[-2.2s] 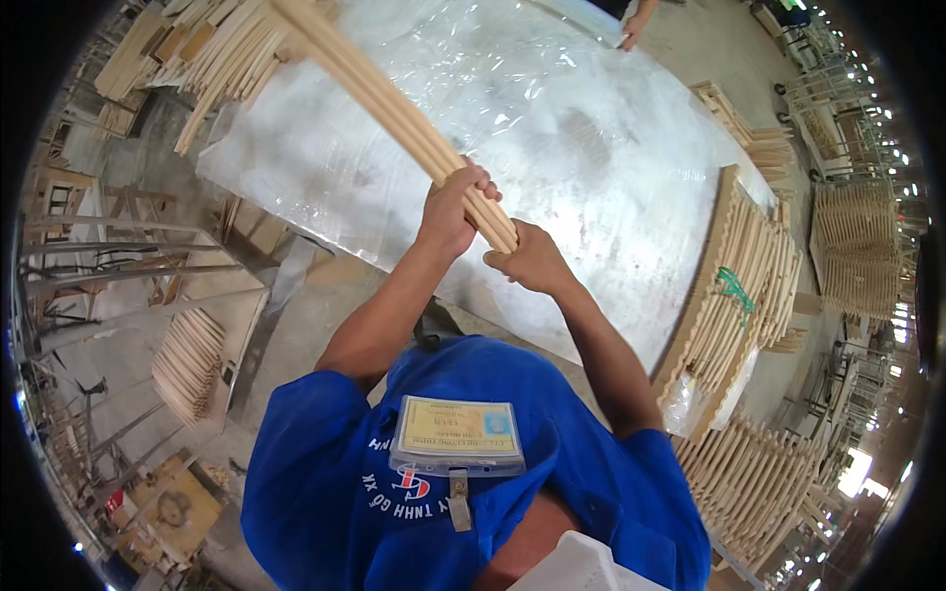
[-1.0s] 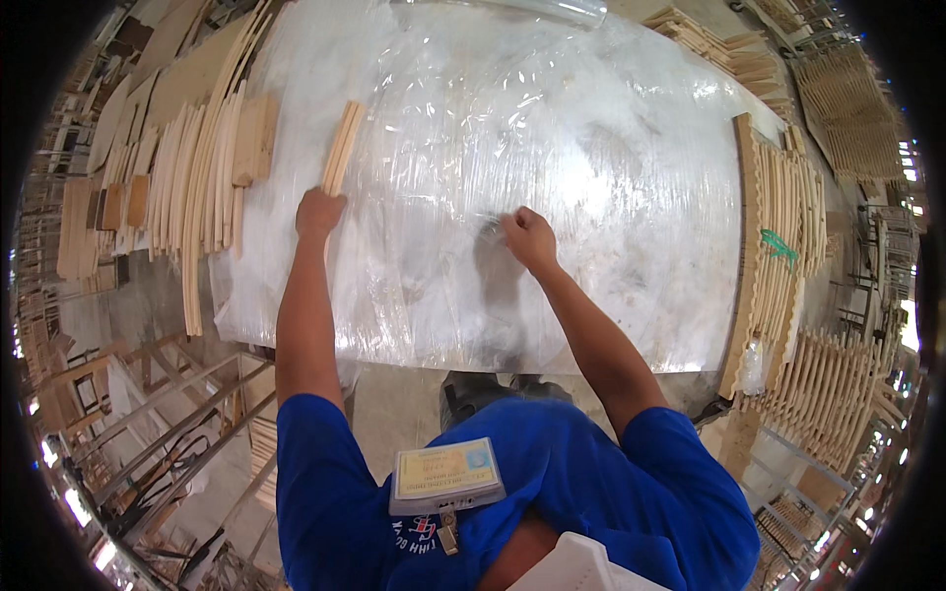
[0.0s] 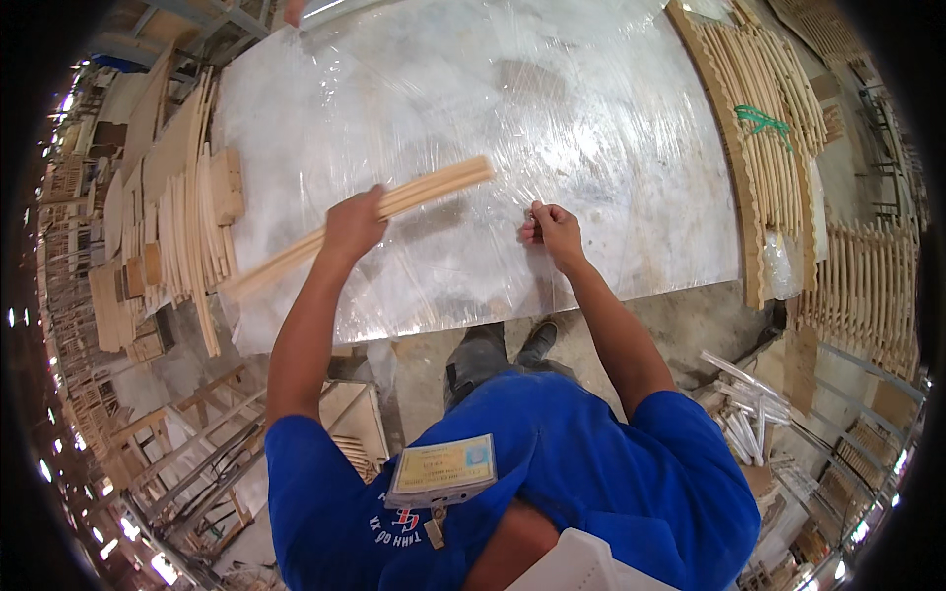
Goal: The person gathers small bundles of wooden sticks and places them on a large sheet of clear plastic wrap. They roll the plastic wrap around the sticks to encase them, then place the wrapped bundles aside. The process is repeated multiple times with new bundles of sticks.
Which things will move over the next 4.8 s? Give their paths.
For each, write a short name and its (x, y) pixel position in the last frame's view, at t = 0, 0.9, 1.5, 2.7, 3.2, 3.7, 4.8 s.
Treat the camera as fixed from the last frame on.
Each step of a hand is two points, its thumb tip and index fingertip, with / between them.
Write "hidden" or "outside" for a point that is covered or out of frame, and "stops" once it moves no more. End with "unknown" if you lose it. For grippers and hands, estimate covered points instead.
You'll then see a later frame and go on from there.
bundle of wooden sticks: (355, 222) (396, 213) (371, 200) (387, 197) (400, 227) (417, 207) (415, 237)
clear plastic wrap sheet: (429, 126) (423, 117) (394, 128) (422, 120) (414, 130) (436, 117) (427, 141)
left hand: (386, 216)/(382, 196) (450, 224)/(444, 221) (382, 258)/(363, 242) (430, 208)/(405, 177) (442, 232)/(410, 215) (445, 221)/(416, 195) (447, 229)/(430, 216)
right hand: (535, 200)/(531, 216) (503, 203)/(515, 168) (484, 194)/(503, 165) (493, 197)/(511, 170) (494, 216)/(510, 183) (466, 209)/(495, 190) (468, 225)/(482, 202)

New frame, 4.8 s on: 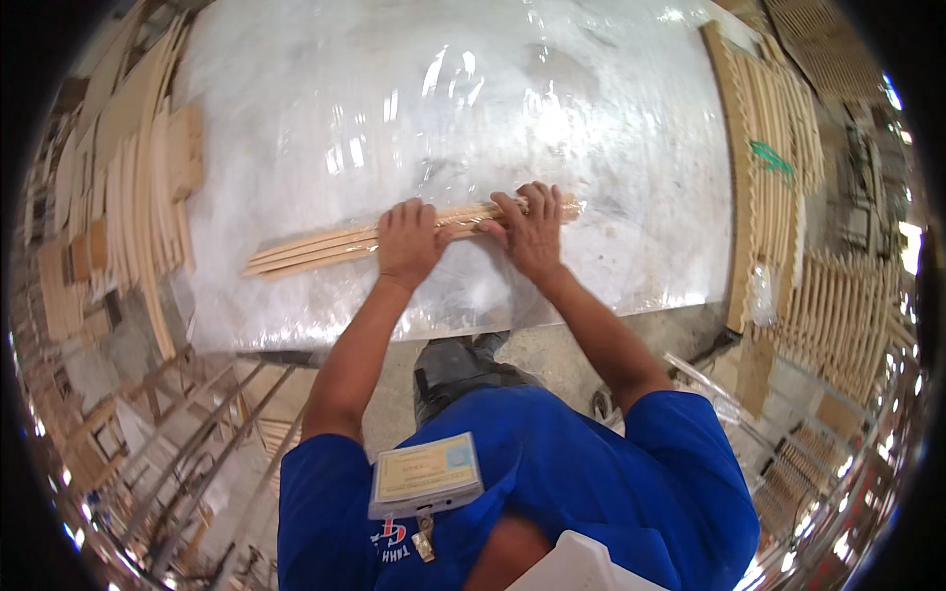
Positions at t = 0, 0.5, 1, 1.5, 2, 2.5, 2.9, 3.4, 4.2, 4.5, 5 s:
bundle of wooden sticks: (414, 230) (423, 200) (414, 227) (413, 160) (410, 219) (417, 150) (414, 195) (407, 163) (419, 207) (402, 167) (388, 145)
clear plastic wrap sheet: (436, 118) (452, 98) (456, 98) (454, 58) (441, 94) (452, 50) (445, 71) (420, 54) (419, 76) (417, 50) (400, 44)
left hand: (450, 225)/(431, 208) (467, 203)/(437, 177) (461, 219)/(430, 189) (462, 176)/(425, 144) (474, 210)/(433, 176) (474, 156)/(442, 134) (470, 203)/(438, 179) (461, 125)/(436, 116) (488, 210)/(439, 181) (453, 142)/(414, 128) (457, 150)/(412, 126)
right hand: (478, 226)/(496, 201) (470, 170)/(497, 168) (476, 229)/(502, 182) (479, 139)/(506, 122) (480, 232)/(517, 183) (465, 102)/(508, 64) (483, 200)/(517, 177) (472, 170)/(515, 117) (498, 214)/(521, 172) (468, 149)/(502, 95) (487, 137)/(511, 109)

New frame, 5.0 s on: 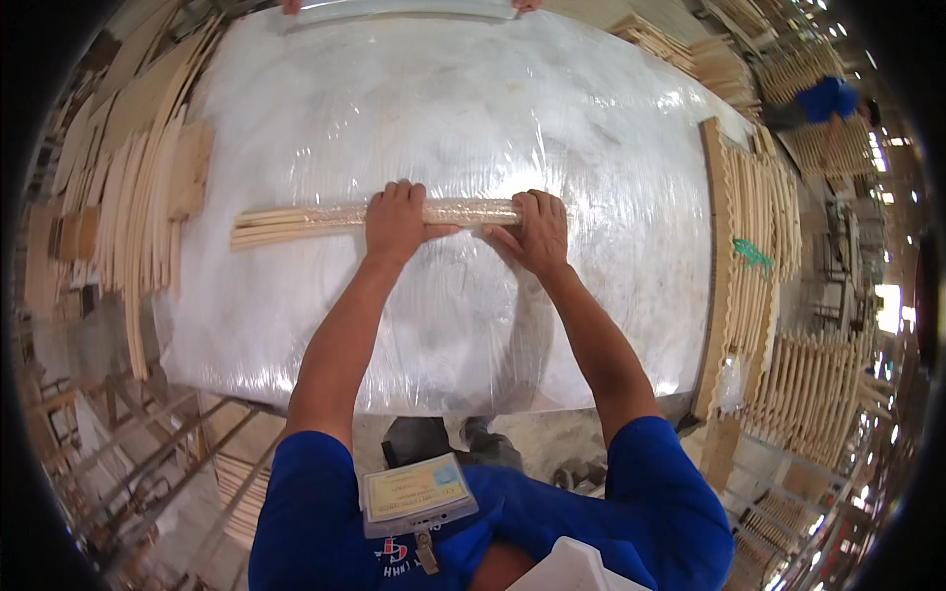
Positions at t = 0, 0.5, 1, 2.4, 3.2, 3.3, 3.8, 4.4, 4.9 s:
bundle of wooden sticks: (393, 216) (406, 264) (407, 177) (404, 253) (394, 184) (390, 184) (408, 260) (381, 191) (418, 246)
clear plastic wrap sheet: (421, 115) (407, 148) (413, 90) (402, 143) (410, 99) (399, 94) (404, 138) (384, 96) (431, 127)
left hand: (457, 232)/(418, 200) (469, 250)/(424, 218) (487, 193)/(450, 157) (473, 256)/(431, 221) (460, 194)/(420, 163) (452, 192)/(410, 164) (460, 239)/(413, 222) (436, 199)/(394, 164) (442, 224)/(399, 205)
right hand: (488, 224)/(515, 199) (492, 282)/(527, 233) (502, 145)/(519, 128) (479, 249)/(493, 218) (476, 130)/(493, 115) (472, 164)/(490, 145) (486, 285)/(511, 233) (460, 189)/(483, 157) (474, 288)/(504, 231)

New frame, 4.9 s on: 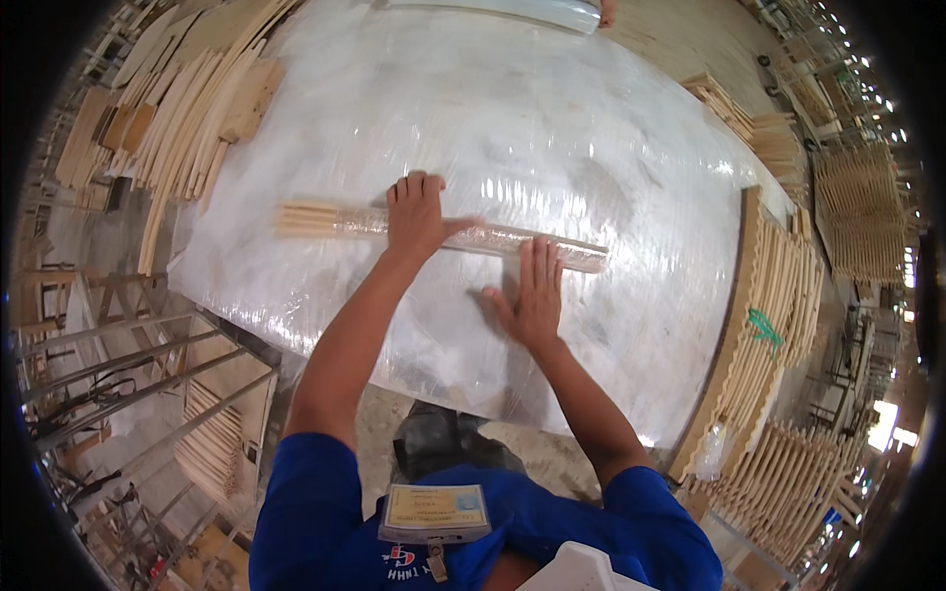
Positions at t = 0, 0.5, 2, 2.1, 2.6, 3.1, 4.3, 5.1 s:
bundle of wooden sticks: (443, 233) (455, 158) (466, 255) (465, 248) (470, 169) (475, 287) (497, 280) (496, 218)
clear plastic wrap sheet: (485, 126) (469, 70) (500, 131) (493, 128) (485, 77) (496, 139) (505, 169) (497, 128)
left hand: (472, 219)/(436, 190) (499, 182)/(472, 141) (499, 270)/(464, 227) (499, 256)/(460, 214) (483, 187)/(457, 147) (472, 299)/(441, 261) (511, 282)/(489, 254) (535, 248)/(522, 216)
right hand: (486, 288)/(528, 240) (532, 160)/(556, 143) (531, 277)/(563, 246) (517, 284)/(555, 246) (553, 121)/(580, 113) (531, 293)/(558, 275) (543, 314)/(569, 289) (597, 181)/(602, 190)

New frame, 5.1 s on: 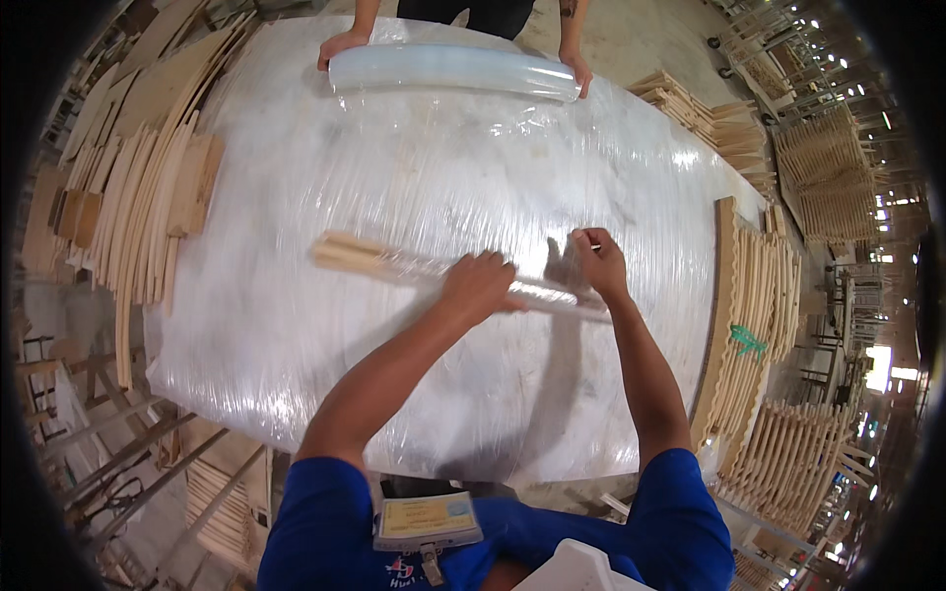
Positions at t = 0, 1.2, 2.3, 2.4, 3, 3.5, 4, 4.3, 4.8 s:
bundle of wooden sticks: (470, 282) (444, 121) (441, 109) (443, 106) (443, 105) (433, 271) (428, 382) (428, 343) (448, 337)
clear plastic wrap sheet: (461, 180) (487, 107) (474, 64) (480, 60) (488, 42) (488, 127) (488, 278) (487, 255) (486, 228)
left hand: (515, 310)/(498, 276) (440, 143)/(433, 113) (461, 125)/(460, 85) (464, 123)/(465, 84) (460, 119)/(453, 93) (459, 289)/(434, 257) (457, 385)/(437, 356) (463, 342)/(445, 326) (485, 362)/(458, 320)
right hand: (574, 227)/(579, 232) (588, 169)/(591, 172) (559, 143)/(563, 122) (565, 137)/(572, 113) (557, 136)/(567, 114) (559, 300)/(575, 272) (541, 407)/(562, 380) (534, 322)/(568, 287) (524, 368)/(558, 345)

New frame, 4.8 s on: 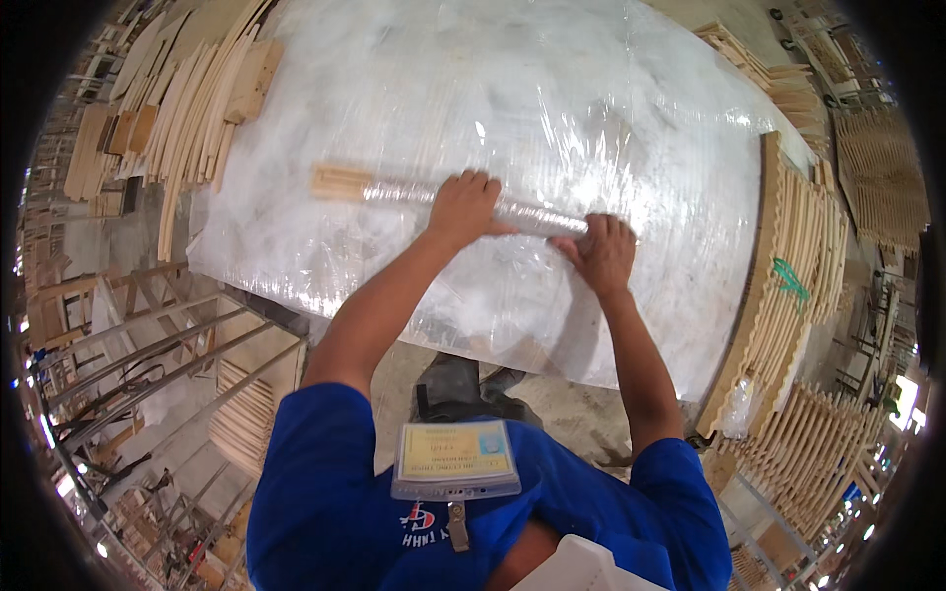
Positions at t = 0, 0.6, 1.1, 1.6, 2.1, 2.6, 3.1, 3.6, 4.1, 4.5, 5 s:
bundle of wooden sticks: (479, 207) (492, 230) (495, 217) (527, 205) (525, 239) (513, 211) (517, 215) (526, 183) (536, 223) (525, 189) (528, 185)
clear plastic wrap sheet: (517, 106) (519, 113) (523, 103) (541, 104) (541, 122) (516, 95) (524, 95) (535, 70) (539, 98) (522, 75) (520, 78)
left hand: (514, 236)/(489, 193) (535, 215)/(513, 192) (521, 243)/(494, 200) (546, 203)/(518, 173) (529, 260)/(502, 220) (519, 225)/(493, 194) (521, 235)/(499, 188) (537, 186)/(506, 155) (527, 236)/(499, 196) (530, 176)/(493, 147) (528, 206)/(497, 164)
right hand: (552, 243)/(587, 223) (564, 236)/(609, 200) (576, 246)/(602, 230) (578, 219)/(629, 189) (573, 253)/(600, 233) (565, 220)/(606, 182) (555, 238)/(591, 213) (573, 155)/(615, 126) (560, 238)/(592, 219) (547, 192)/(591, 153) (560, 182)/(580, 178)

